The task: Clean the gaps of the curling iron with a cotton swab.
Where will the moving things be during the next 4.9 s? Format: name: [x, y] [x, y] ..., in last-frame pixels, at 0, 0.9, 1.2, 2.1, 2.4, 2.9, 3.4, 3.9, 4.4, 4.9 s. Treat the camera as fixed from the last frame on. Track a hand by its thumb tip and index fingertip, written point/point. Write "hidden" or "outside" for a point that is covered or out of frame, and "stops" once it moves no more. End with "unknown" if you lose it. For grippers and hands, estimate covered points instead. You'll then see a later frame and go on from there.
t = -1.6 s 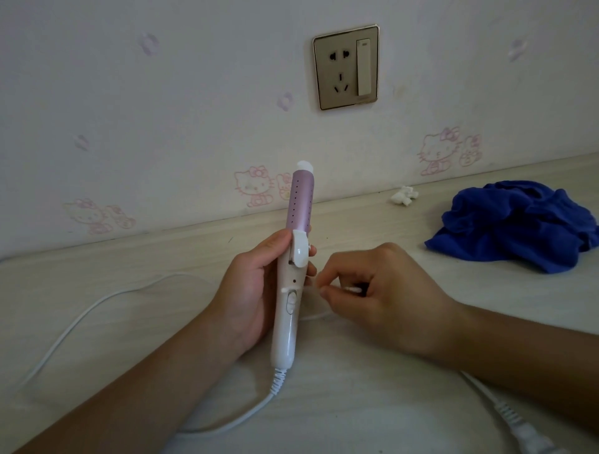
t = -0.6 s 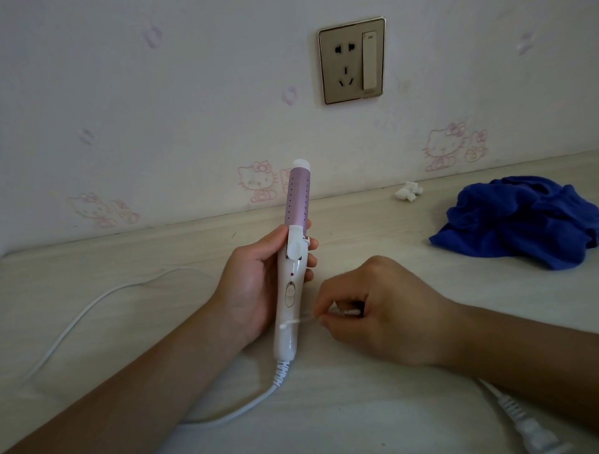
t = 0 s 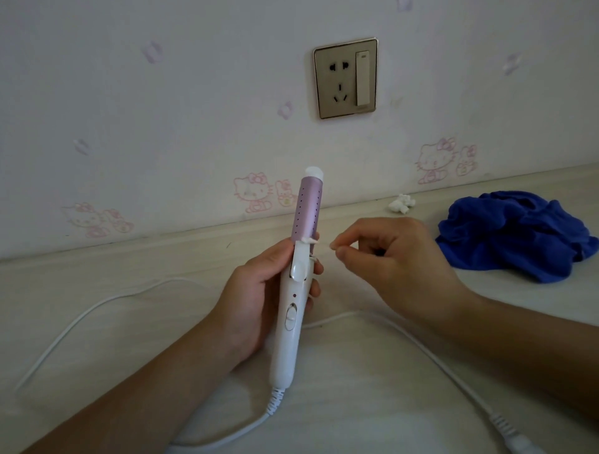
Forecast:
white and pink curling iron: [297, 279] [302, 287] [305, 296] [297, 303] [297, 303] [297, 302] [296, 303] [297, 304] [300, 306] [300, 308]
cotton swab: [330, 245] [330, 252] [355, 219] [364, 229] [368, 227] [347, 249] [351, 248] [353, 245] [370, 227] [348, 253]
left hand: [295, 245]/[325, 244] [300, 248]/[329, 255] [313, 256]/[326, 270] [311, 261]/[327, 281] [311, 261]/[328, 280] [311, 260]/[322, 285] [311, 261]/[321, 284] [314, 263]/[321, 284] [328, 276]/[327, 288] [329, 279]/[327, 287]
right hand: [341, 247]/[333, 252] [339, 249]/[328, 251] [365, 221]/[357, 225] [372, 232]/[362, 234] [374, 228]/[367, 231] [358, 252]/[346, 254] [359, 249]/[348, 253] [363, 247]/[353, 250] [376, 227]/[368, 231] [357, 255]/[351, 262]

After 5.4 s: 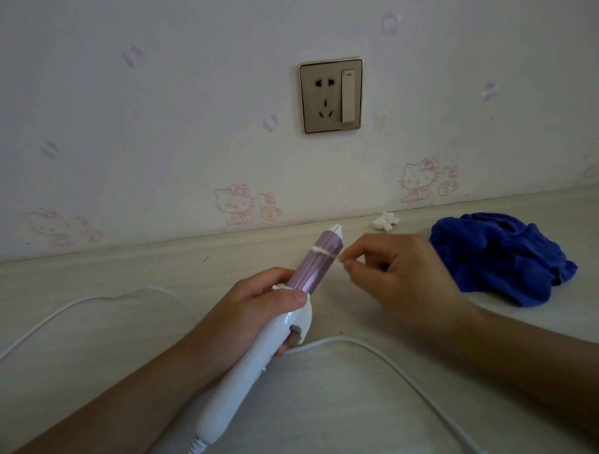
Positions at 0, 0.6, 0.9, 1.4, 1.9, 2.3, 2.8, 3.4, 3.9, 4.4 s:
cotton swab: [340, 259] [320, 286] [346, 254] [324, 281] [332, 269] [341, 257] [338, 257] [350, 247] [329, 267] [353, 244]
left hand: [303, 296]/[313, 291] [305, 303]/[316, 279] [309, 305]/[316, 281] [297, 293]/[314, 303] [303, 296]/[311, 308] [312, 305]/[311, 308] [308, 306]/[313, 299] [296, 301]/[312, 301] [301, 305]/[307, 305] [305, 307]/[307, 302]
right hand: [350, 259]/[342, 265] [326, 290]/[315, 294] [355, 254]/[347, 260] [334, 284]/[327, 293] [343, 269]/[335, 272] [351, 260]/[343, 264] [347, 263]/[340, 261] [357, 253]/[353, 254] [339, 273]/[334, 278] [360, 245]/[356, 250]

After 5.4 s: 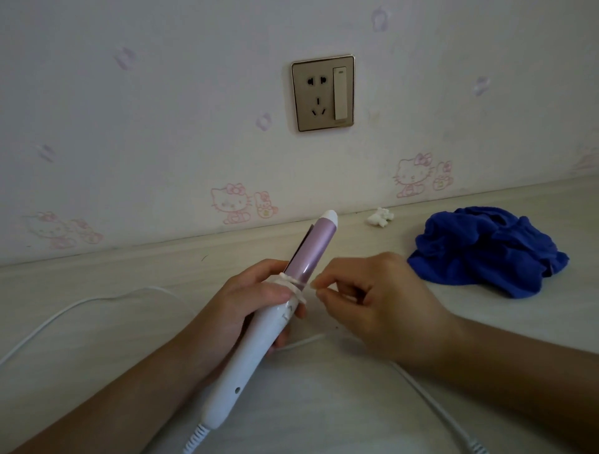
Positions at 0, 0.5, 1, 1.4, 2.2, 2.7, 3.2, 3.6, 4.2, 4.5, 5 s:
white and pink curling iron: [271, 318] [276, 322] [271, 317] [273, 308] [276, 297] [280, 297] [283, 298] [286, 307] [284, 290] [285, 297] [281, 308]
cotton swab: [314, 287] [321, 270] [344, 242] [343, 242] [333, 255] [338, 240] [340, 245] [355, 228] [349, 237] [325, 271] [334, 263]
left hand: [291, 294]/[310, 275] [302, 304]/[306, 296] [300, 298]/[309, 262] [281, 262]/[308, 268] [277, 259]/[304, 290] [289, 270]/[307, 270] [305, 292]/[312, 265] [303, 279]/[310, 296] [297, 286]/[310, 287] [301, 290]/[312, 285] [302, 257]/[314, 318]
right hand: [321, 288]/[316, 295] [330, 273]/[323, 278] [352, 242]/[348, 247] [352, 243]/[347, 246] [342, 253]/[339, 259] [348, 242]/[345, 248] [346, 247]/[342, 253] [361, 229]/[359, 236] [356, 237]/[352, 244] [333, 270]/[327, 272] [342, 262]/[330, 261]

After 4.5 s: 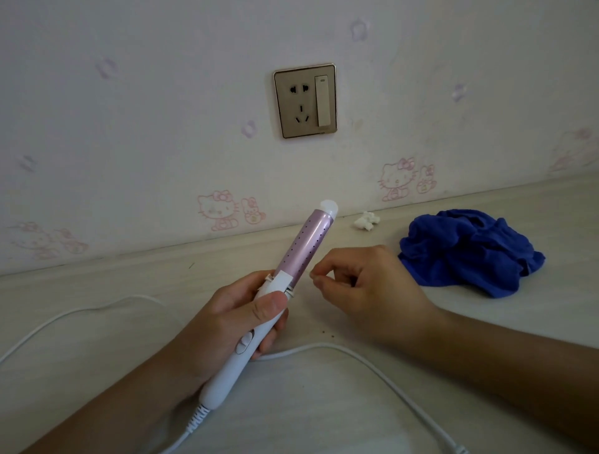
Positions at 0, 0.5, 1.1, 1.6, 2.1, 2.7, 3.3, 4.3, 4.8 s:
white and pink curling iron: [270, 303] [266, 314] [275, 300] [284, 298] [282, 298] [284, 297] [285, 299] [280, 300] [279, 297]
cotton swab: [311, 276] [319, 268] [316, 266] [310, 277] [319, 265] [311, 279] [339, 236] [335, 237] [315, 265]
left hand: [285, 296]/[297, 290] [286, 263]/[300, 323] [290, 294]/[295, 308] [296, 302]/[300, 308] [293, 297]/[300, 308] [296, 301]/[297, 314] [296, 299]/[297, 315] [293, 300]/[291, 318] [287, 295]/[291, 312]
right hand: [318, 275]/[312, 277] [327, 266]/[316, 266] [325, 266]/[316, 273] [316, 272]/[309, 282] [326, 264]/[333, 286] [318, 277]/[316, 292] [344, 239]/[342, 258] [344, 235]/[340, 246] [324, 266]/[326, 284]

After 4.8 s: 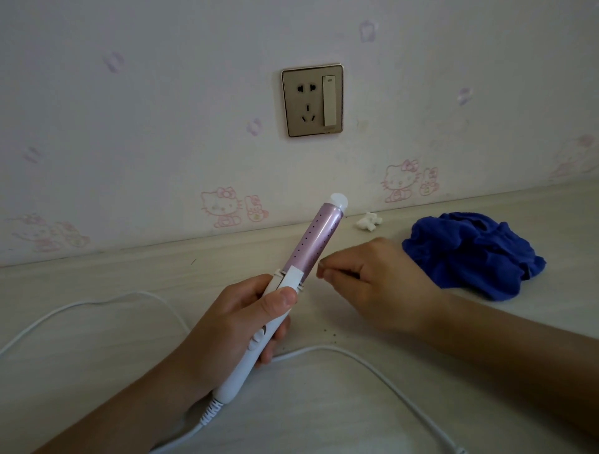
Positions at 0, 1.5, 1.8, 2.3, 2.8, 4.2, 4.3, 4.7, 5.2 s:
white and pink curling iron: [283, 295] [281, 293] [280, 295] [278, 296] [280, 295] [275, 293] [273, 289] [241, 262] [244, 269]
cotton swab: [318, 264] [310, 282] [330, 244] [317, 261] [330, 240] [359, 217] [348, 227] [335, 248] [332, 249]
left hand: [292, 293]/[294, 310] [287, 293]/[290, 311] [286, 289]/[296, 307] [282, 286]/[294, 306] [285, 289]/[293, 308] [271, 280]/[292, 302] [266, 269]/[295, 295] [231, 236]/[270, 267] [233, 241]/[269, 289]
right hand: [328, 266]/[328, 283] [321, 276]/[324, 293] [341, 242]/[329, 248] [330, 259]/[311, 261] [343, 243]/[321, 241] [366, 225]/[350, 228] [355, 235]/[339, 238] [339, 256]/[324, 256] [337, 256]/[323, 259]

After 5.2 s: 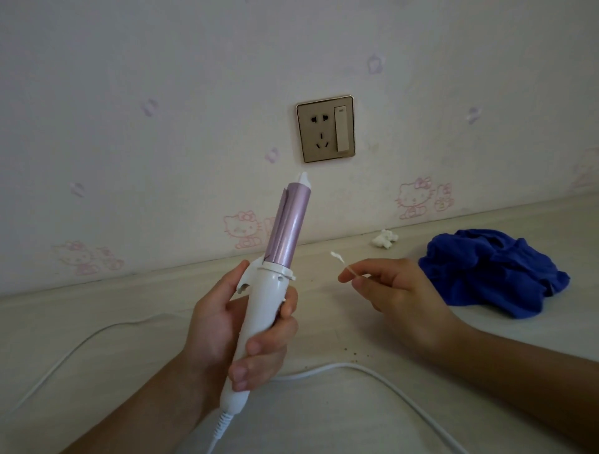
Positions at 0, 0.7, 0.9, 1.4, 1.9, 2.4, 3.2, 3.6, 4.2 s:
white and pink curling iron: [268, 291] [289, 294] [298, 301] [303, 308] [302, 307] [307, 307] stops
cotton swab: [349, 269] [356, 250] [362, 240] [354, 253] [335, 284] [338, 280] [331, 290] [331, 285] [347, 264]
left hand: [256, 265]/[291, 310] [281, 284]/[310, 304] [293, 293]/[310, 310] [293, 284]/[318, 317] [298, 290]/[314, 321] [307, 294]/[314, 319] [306, 293]/[318, 309] stops
right hand: [355, 275]/[341, 279] [362, 258]/[349, 259] [367, 246]/[355, 246] [359, 255]/[348, 266] [346, 284]/[341, 295] [347, 279]/[348, 295] [343, 285]/[323, 288] [340, 281]/[347, 296] [354, 262]/[350, 274]

